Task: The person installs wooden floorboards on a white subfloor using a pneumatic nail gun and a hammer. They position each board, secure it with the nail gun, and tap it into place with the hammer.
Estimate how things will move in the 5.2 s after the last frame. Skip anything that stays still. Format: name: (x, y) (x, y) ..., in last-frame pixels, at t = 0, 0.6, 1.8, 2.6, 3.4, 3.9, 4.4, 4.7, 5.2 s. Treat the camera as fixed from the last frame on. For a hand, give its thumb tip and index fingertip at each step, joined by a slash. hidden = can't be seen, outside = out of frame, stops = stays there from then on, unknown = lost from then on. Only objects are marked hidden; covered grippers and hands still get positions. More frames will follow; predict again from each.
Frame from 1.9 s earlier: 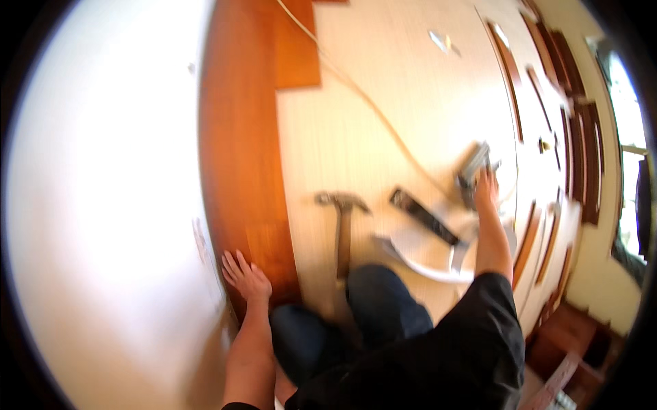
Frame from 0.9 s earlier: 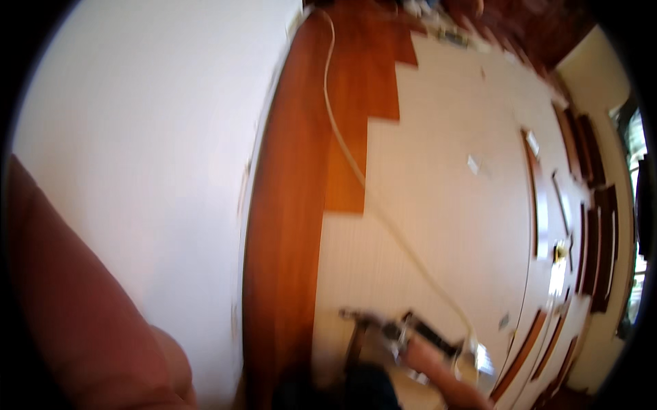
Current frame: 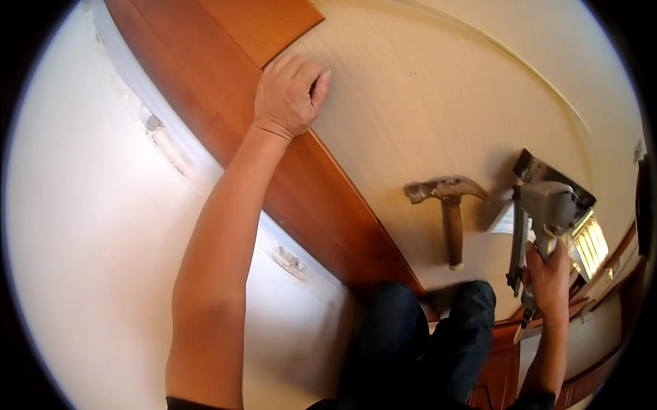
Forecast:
silver pneumatic nail gun: (540, 228) (395, 240) (378, 244) (386, 269) (399, 289) (398, 275) (397, 278) (397, 271) (414, 296)
thin pale yellow air hose: (493, 43) (439, 70) (446, 113) (444, 125) (443, 153) (415, 176) (436, 177) (434, 172) (417, 202)
left hand: (329, 73)/(314, 80) (320, 72)/(307, 81) (310, 69)/(299, 76) (303, 74)/(292, 83) (299, 73)/(287, 80) (379, 194)/(367, 198) (388, 201)/(377, 203) (381, 208)/(370, 211) (378, 203)/(366, 208)
right hand: (529, 245)/(538, 237) (390, 273)/(387, 239) (367, 263)/(369, 228) (376, 285)/(387, 250) (386, 308)/(392, 278) (393, 299)/(395, 263) (391, 300)/(395, 267) (395, 290)/(394, 264) (412, 317)/(413, 286)

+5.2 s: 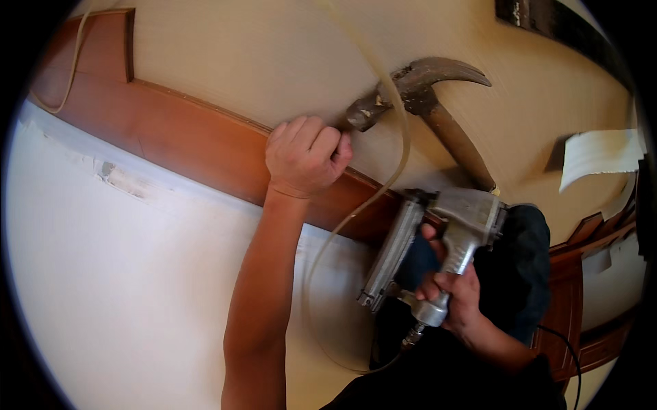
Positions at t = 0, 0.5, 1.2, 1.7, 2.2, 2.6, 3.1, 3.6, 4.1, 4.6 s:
silver pneumatic nail gun: (441, 248) (429, 236) (457, 251) (452, 263) (457, 278) (458, 267) (463, 254) stops
thin pale yellow air hose: (400, 113) (392, 133) (368, 161) (347, 178) (355, 176) (347, 179) (327, 158) (320, 181) (313, 176) (306, 185)
left hand: (345, 131)/(328, 145) (345, 128)/(328, 144) (332, 123)/(320, 136) (341, 140)/(335, 148) (436, 166)/(424, 174) (430, 164)/(418, 174) (409, 153)/(400, 160) (431, 182)/(422, 188) (428, 177)/(419, 183) (406, 165)/(398, 171)
right hand: (438, 284)/(436, 236) (419, 270)/(415, 231) (451, 272)/(448, 241) (451, 263)/(445, 234) (453, 258)/(448, 239) (455, 264)/(450, 242) (455, 265)/(452, 245) (453, 262)/(449, 244) (457, 263)/(454, 243) (459, 265)/(454, 248)

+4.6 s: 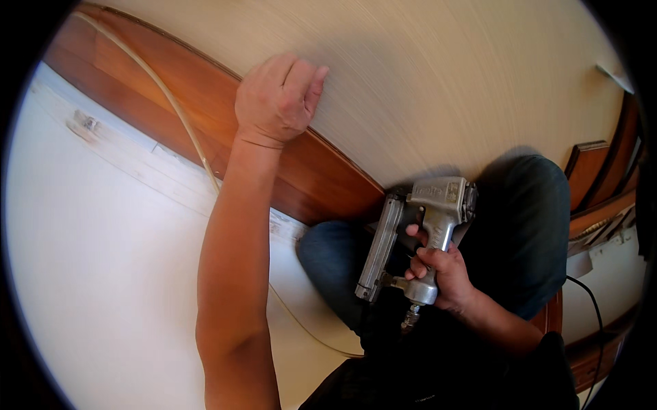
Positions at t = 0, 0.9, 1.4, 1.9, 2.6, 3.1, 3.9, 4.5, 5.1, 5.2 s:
thin pale yellow air hose: (185, 123) (147, 79) (83, 120) (280, 250) stops
left hand: (322, 62)/(306, 74) (291, 72)/(280, 79) (307, 70)/(302, 72) (340, 83)/(340, 77) (328, 72)/(324, 68) (225, 64)/(228, 71) outside (435, 345)/(431, 351) (500, 231)/(499, 236) (529, 222)/(524, 230)

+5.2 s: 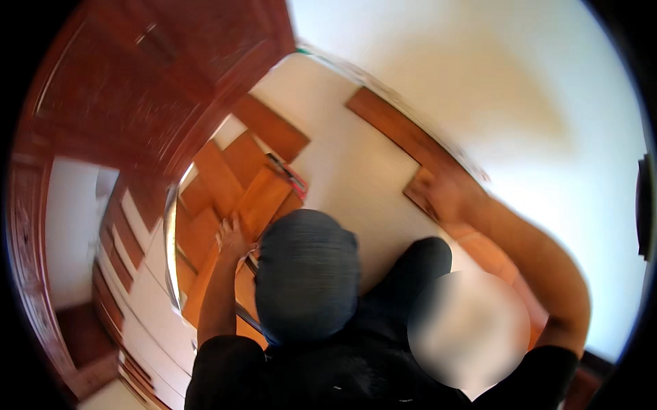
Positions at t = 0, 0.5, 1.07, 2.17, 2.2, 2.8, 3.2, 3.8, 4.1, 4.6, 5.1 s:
short reddish-brown floorboard: (271, 127) (271, 127) (358, 139) (384, 117) (385, 117) (388, 114) (389, 114) (391, 109) (391, 110) (397, 107) (396, 106)
left hand: (272, 232)/(248, 206) (316, 134)/(288, 135) (336, 121)/(334, 128) (362, 101)/(362, 107) (363, 101)/(363, 108) (371, 104)/(365, 119) (372, 103)/(365, 118) (376, 104)/(369, 120) (376, 104)/(369, 120) (379, 101)/(373, 116) (382, 99)/(375, 113)
right hand: (451, 198)/(441, 184) (479, 264)/(479, 255) (493, 268)/(490, 264) (497, 270)/(493, 268) (497, 270)/(493, 268) (461, 190)/(466, 172) (414, 155)/(439, 128) (421, 154)/(439, 131) (422, 156)/(434, 130) (423, 157)/(443, 127) (421, 154)/(442, 128)

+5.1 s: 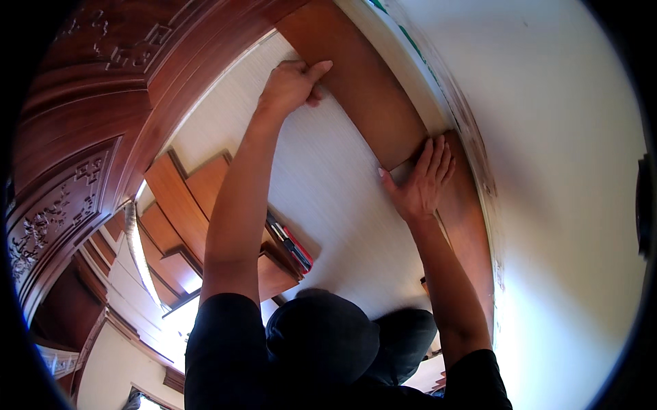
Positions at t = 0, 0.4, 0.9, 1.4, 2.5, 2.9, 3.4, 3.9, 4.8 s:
claw hammer with wooden handle: hidden hidden hidden hidden (441, 360) (441, 360) (433, 357) (451, 394) (382, 221)
short reddish-brown floorboard: (359, 84) (360, 83) (361, 84) (374, 83) (360, 83) (360, 83) (360, 83) (360, 83) (369, 81)
left hand: (333, 63)/(318, 83) (336, 58)/(321, 80) (336, 27)/(325, 37) (368, 41)/(352, 53) (246, 268)/(234, 233) (293, 259)/(296, 240) (286, 239)/(282, 228) (306, 178)/(299, 167) (351, 72)/(350, 44)
right hand: (380, 171)/(433, 140) (386, 164)/(432, 137) (385, 164)/(422, 136) (386, 163)/(429, 138) (462, 321)/(476, 317) (413, 337)/(413, 337) (437, 333)/(437, 332) (439, 361)/(446, 358) (363, 223)/(378, 201)

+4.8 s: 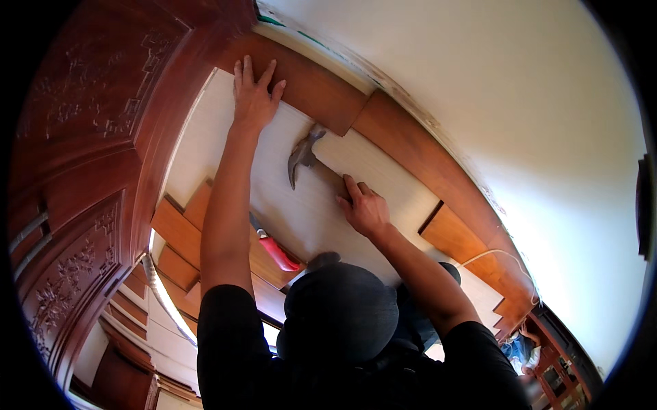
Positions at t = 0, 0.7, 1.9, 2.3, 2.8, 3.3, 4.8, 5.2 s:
claw hammer with wooden handle: (320, 169) (253, 156) (271, 119) (290, 123) (299, 120) (313, 120) (324, 116) (326, 111)
left hand: (282, 81)/(273, 60) (289, 71)/(276, 53) (301, 68)/(288, 43) unknown
right hand: (341, 199)/(346, 176) (306, 180)/(306, 156) (304, 166)/(308, 141) (305, 165)/(309, 141) (310, 166)/(314, 143) (318, 172)/(322, 149) (323, 172)/(328, 150) (325, 167)/(333, 141)

